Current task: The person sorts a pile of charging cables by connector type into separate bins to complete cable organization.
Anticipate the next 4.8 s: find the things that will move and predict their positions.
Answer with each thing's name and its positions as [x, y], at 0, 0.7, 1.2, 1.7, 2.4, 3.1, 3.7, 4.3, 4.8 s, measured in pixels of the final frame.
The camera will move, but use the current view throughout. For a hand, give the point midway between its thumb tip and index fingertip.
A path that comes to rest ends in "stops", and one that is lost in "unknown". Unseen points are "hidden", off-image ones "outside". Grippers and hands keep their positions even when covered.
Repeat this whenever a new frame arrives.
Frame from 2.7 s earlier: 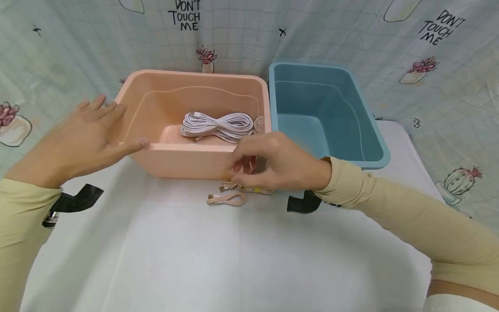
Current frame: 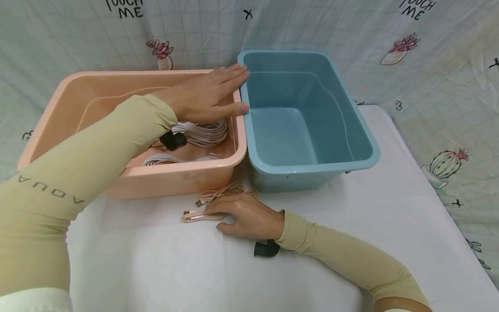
small coiled pink USB cable: [203, 217] [210, 224] [210, 225] [211, 227] [215, 224] [221, 224] [223, 227] [234, 191] [255, 135]

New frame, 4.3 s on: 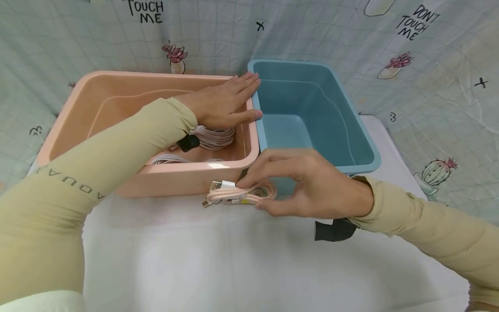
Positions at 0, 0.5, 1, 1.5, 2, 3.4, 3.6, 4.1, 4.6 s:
small coiled pink USB cable: [242, 192] [263, 135] [289, 95] [300, 90] [300, 88] [291, 98] [291, 98] [284, 114] [282, 142]
right hand: [248, 200] [270, 147] [293, 109] [302, 98] [300, 94] [292, 101] [292, 103] [291, 108] [291, 110]

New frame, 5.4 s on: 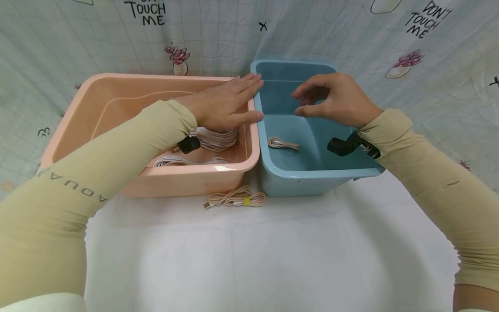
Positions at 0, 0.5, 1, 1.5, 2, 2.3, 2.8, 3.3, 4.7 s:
right hand: [293, 106] [289, 113] [288, 121] [277, 156] [258, 193] [248, 210] [236, 224] [234, 213] [238, 204]

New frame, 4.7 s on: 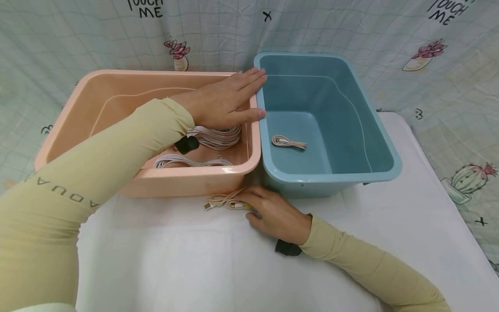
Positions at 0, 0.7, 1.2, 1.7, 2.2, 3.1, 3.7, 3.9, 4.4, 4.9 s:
coiled pink cable with yellow tie: [246, 205] [246, 212] [246, 213] [247, 215] [247, 217] [255, 229] [266, 235] [273, 235] [286, 225] [306, 194]
right hand: [240, 206] [238, 212] [239, 212] [239, 214] [239, 216] [245, 231] [256, 239] [262, 240] [274, 231] [298, 197]

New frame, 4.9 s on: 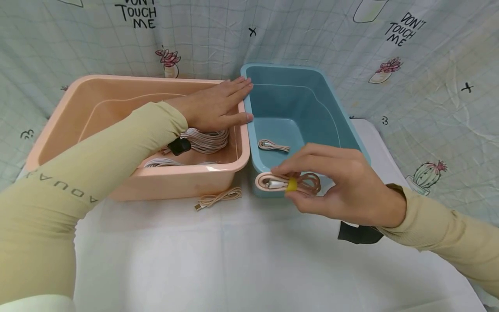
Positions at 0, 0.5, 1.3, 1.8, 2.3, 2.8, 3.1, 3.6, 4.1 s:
coiled pink cable with yellow tie: [290, 183] [305, 157] [308, 115] [301, 94] [294, 83] [283, 85] [282, 89] [283, 94] [285, 96]
right hand: [284, 185] [298, 158] [305, 120] [298, 96] [288, 84] [278, 84] [277, 87] [277, 92] [278, 95]

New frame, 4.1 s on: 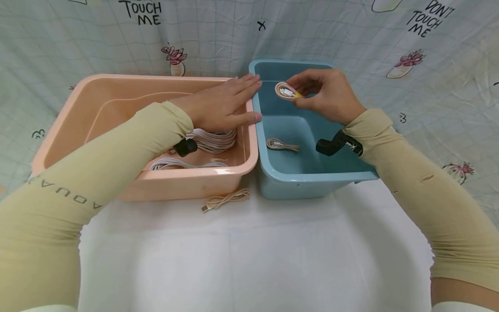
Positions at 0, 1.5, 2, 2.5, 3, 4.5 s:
coiled pink cable with yellow tie: [296, 94] [285, 124] stops
right hand: [289, 92] [289, 93] [288, 93] [285, 103] [276, 137] [220, 234]

